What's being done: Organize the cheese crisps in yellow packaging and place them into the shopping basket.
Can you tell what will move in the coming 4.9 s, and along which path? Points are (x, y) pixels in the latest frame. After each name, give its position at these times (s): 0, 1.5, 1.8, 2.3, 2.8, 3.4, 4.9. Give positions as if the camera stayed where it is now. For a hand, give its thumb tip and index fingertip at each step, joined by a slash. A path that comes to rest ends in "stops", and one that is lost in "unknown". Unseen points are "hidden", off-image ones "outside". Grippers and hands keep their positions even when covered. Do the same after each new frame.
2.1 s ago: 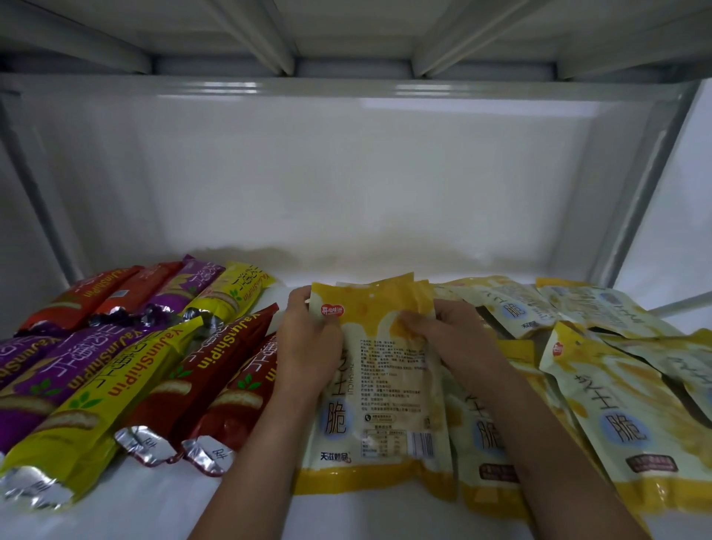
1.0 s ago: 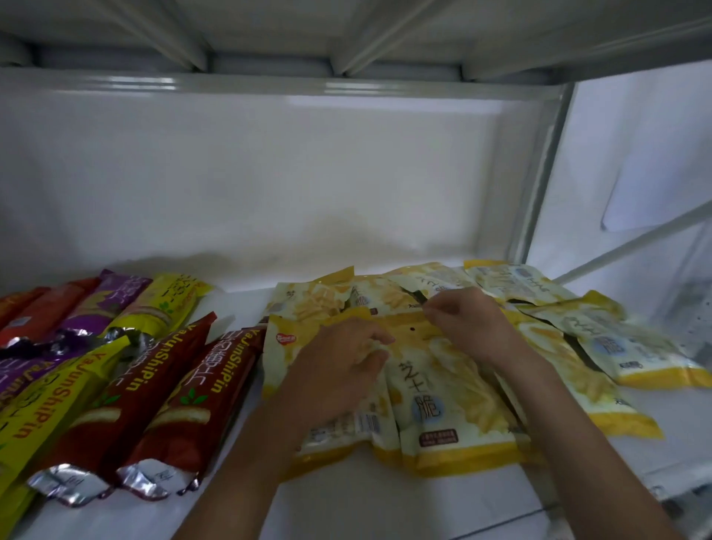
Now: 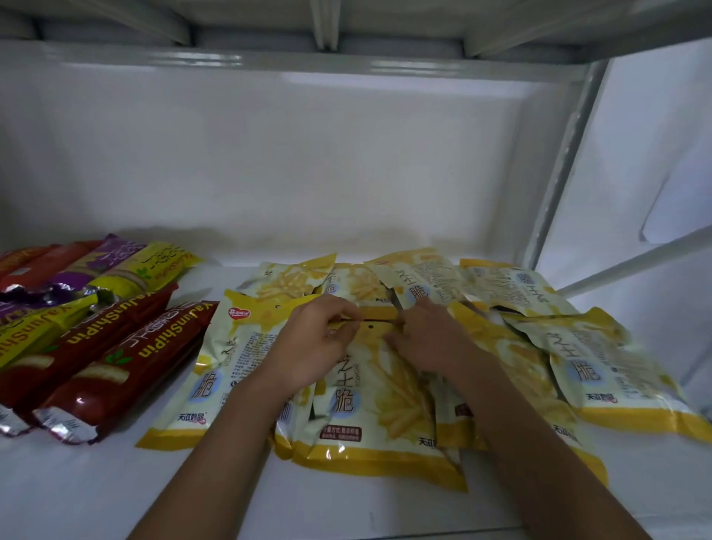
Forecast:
yellow cheese crisps bag: (376, 395) (350, 314) (345, 315) (353, 312) (348, 298) (351, 293) (343, 276)
left hand: (353, 321)/(361, 316) (324, 281)/(328, 287) (324, 282)/(329, 284) (328, 284)/(338, 295) (333, 287)/(337, 294) (336, 291)/(339, 293) (340, 301)/(334, 289)
right hand: (384, 333)/(401, 332) (369, 282)/(366, 278) (372, 284)/(364, 285) (378, 281)/(370, 280) (369, 284)/(364, 284) (364, 286)/(364, 283) (352, 295)/(351, 288)

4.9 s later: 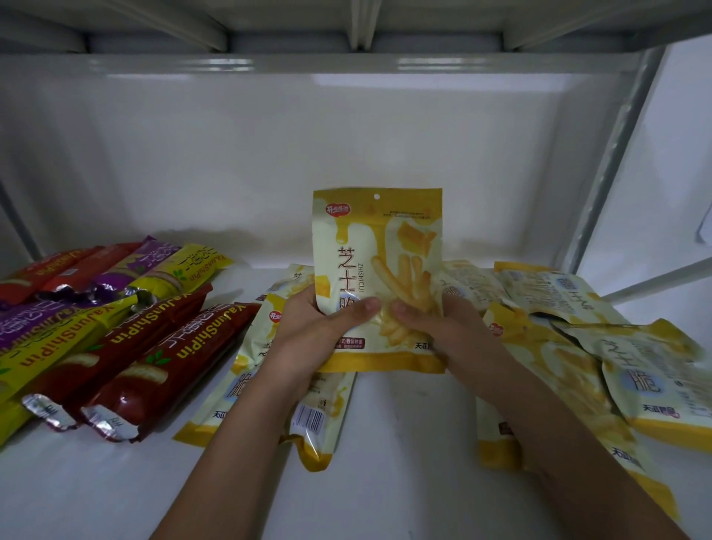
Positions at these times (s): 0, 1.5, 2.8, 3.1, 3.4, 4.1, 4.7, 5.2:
yellow cheese crisps bag: (378, 281) (389, 264) (381, 296) (382, 300) (378, 306) (399, 272) (394, 267) (389, 261)
left hand: (376, 306)/(369, 293) (370, 309)/(370, 303) (355, 287)/(362, 291) (352, 290)/(360, 291) (342, 283)/(350, 275) (386, 299)/(360, 275) (387, 303)/(362, 265) (378, 293)/(364, 257)
right hand: (390, 300)/(386, 293) (400, 299)/(391, 292) (409, 294)/(400, 292) (407, 299)/(399, 287) (410, 285)/(396, 282) (406, 288)/(404, 286) (402, 292)/(391, 293) (407, 290)/(385, 279)

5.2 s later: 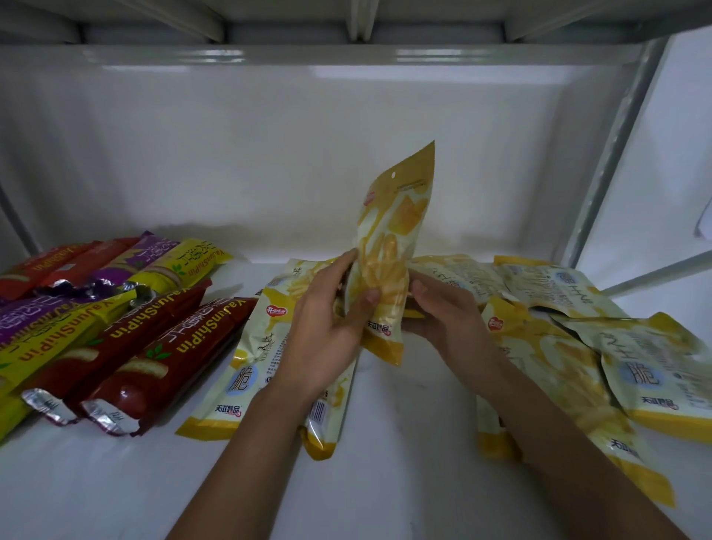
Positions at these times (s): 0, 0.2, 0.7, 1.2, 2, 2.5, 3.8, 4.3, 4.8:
yellow cheese crisps bag: (389, 254) (397, 259) (385, 238) (377, 243) (387, 247) (381, 250) (392, 256) (406, 267) (400, 282)
left hand: (379, 286)/(365, 250) (385, 287)/(376, 253) (368, 298)/(385, 253) (350, 282)/(375, 271) (366, 287)/(368, 272) (361, 289)/(362, 280) (369, 291)/(369, 277) (383, 304)/(380, 288) (378, 292)/(383, 292)
right hand: (408, 283)/(385, 272) (407, 292)/(398, 275) (397, 296)/(402, 271) (411, 281)/(415, 269) (412, 273)/(405, 270) (413, 277)/(394, 283) (410, 282)/(397, 270) (413, 290)/(406, 272) (414, 288)/(406, 274)

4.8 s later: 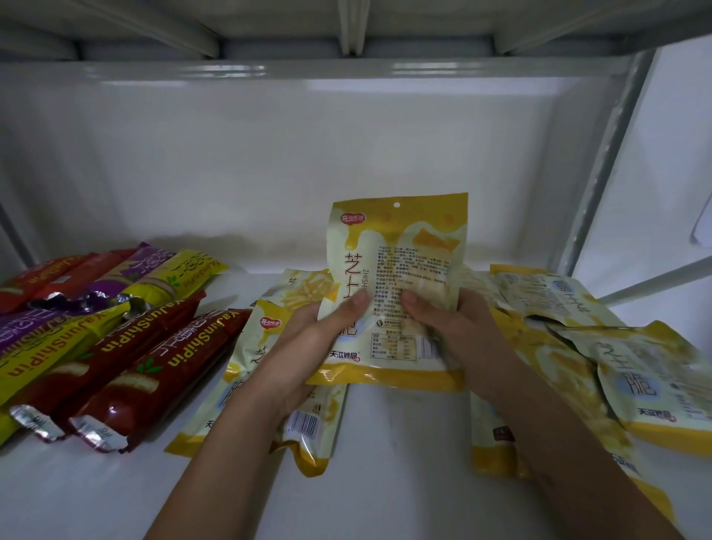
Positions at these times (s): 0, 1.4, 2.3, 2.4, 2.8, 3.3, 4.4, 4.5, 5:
yellow cheese crisps bag: (393, 293) (383, 317) (398, 361) (400, 365) (413, 394) stops
yellow cheese crisps bag: (304, 289) (304, 289) (304, 289) (304, 289) (304, 289) (304, 289) (280, 243) (279, 215) (320, 160)
left hand: (369, 304)/(375, 303) (346, 293)/(351, 281) (342, 284)/(366, 289) (353, 296)/(370, 295) (373, 321)/(354, 275) (353, 304)/(354, 287) (282, 252)/(261, 279) (282, 233)/(270, 258) (336, 210)/(322, 206)
right hand: (405, 300)/(399, 285) (422, 279)/(407, 285) (429, 289)/(420, 287) (436, 291)/(431, 276) (432, 313)/(460, 254) (398, 322)/(390, 307) (312, 279)/(326, 255) (321, 260)/(336, 231) (374, 213)/(368, 212)

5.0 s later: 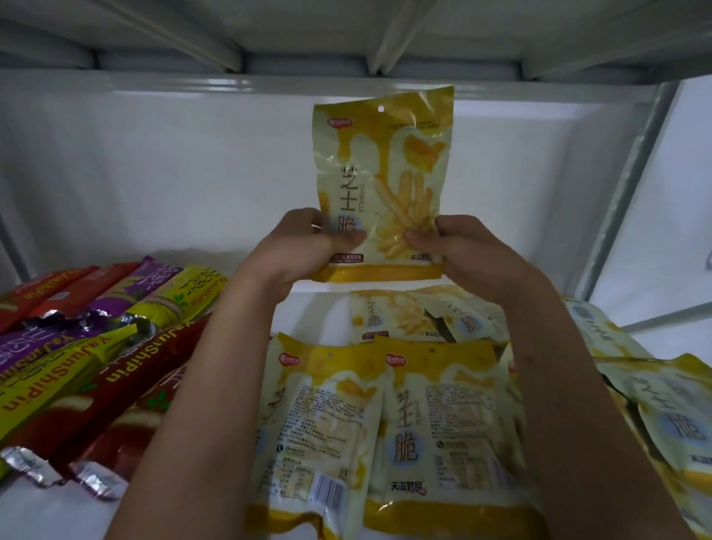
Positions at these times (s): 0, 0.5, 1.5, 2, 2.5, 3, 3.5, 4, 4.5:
yellow cheese crisps bag: (380, 189) (388, 173) (400, 188) (387, 188) (396, 173) (397, 185) (386, 203) (396, 199) (403, 201)
left hand: (366, 234)/(348, 228) (362, 224)/(365, 217) (367, 229)/(368, 211) (358, 222)/(359, 209) (355, 218)/(360, 204) (362, 217)/(361, 208) (363, 218)/(365, 217) (366, 225)/(371, 218) (368, 214)/(374, 216)
right hand: (405, 238)/(396, 236) (404, 224)/(402, 221) (413, 217)/(404, 223) (398, 221)/(393, 216) (397, 220)/(397, 209) (394, 227)/(392, 216) (397, 226)/(393, 225) (402, 219)/(397, 212) (403, 203)/(397, 203)

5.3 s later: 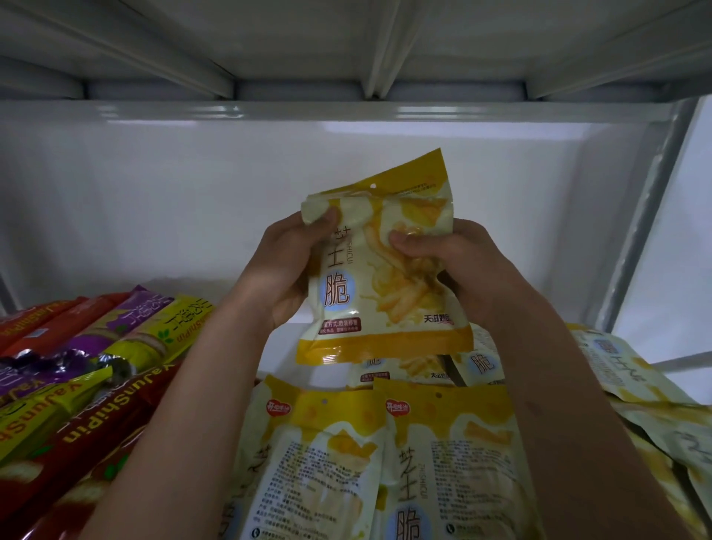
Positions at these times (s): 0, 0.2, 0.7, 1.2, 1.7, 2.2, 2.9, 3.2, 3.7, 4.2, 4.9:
yellow cheese crisps bag: (380, 262) (377, 260) (395, 245) (390, 240) (375, 223) (378, 238) (382, 222) (380, 225) (376, 218) (388, 229) (394, 226)
left hand: (336, 215)/(350, 216) (332, 215)/(345, 217) (394, 246)/(359, 225) (383, 250)/(355, 227) (387, 265)/(379, 252) (364, 251)/(373, 257) (362, 261)/(362, 251) (362, 252)/(361, 250) (364, 254)/(366, 248) (374, 260)/(372, 252) (379, 248)/(382, 248)
right hand: (394, 240)/(390, 231) (403, 237)/(391, 241) (412, 230)/(408, 230) (383, 256)/(391, 261) (395, 268)/(380, 259) (396, 264)/(396, 254) (404, 249)/(397, 241) (399, 252)/(393, 253) (399, 249)/(391, 246) (403, 239)/(394, 244) (404, 237)/(395, 236)

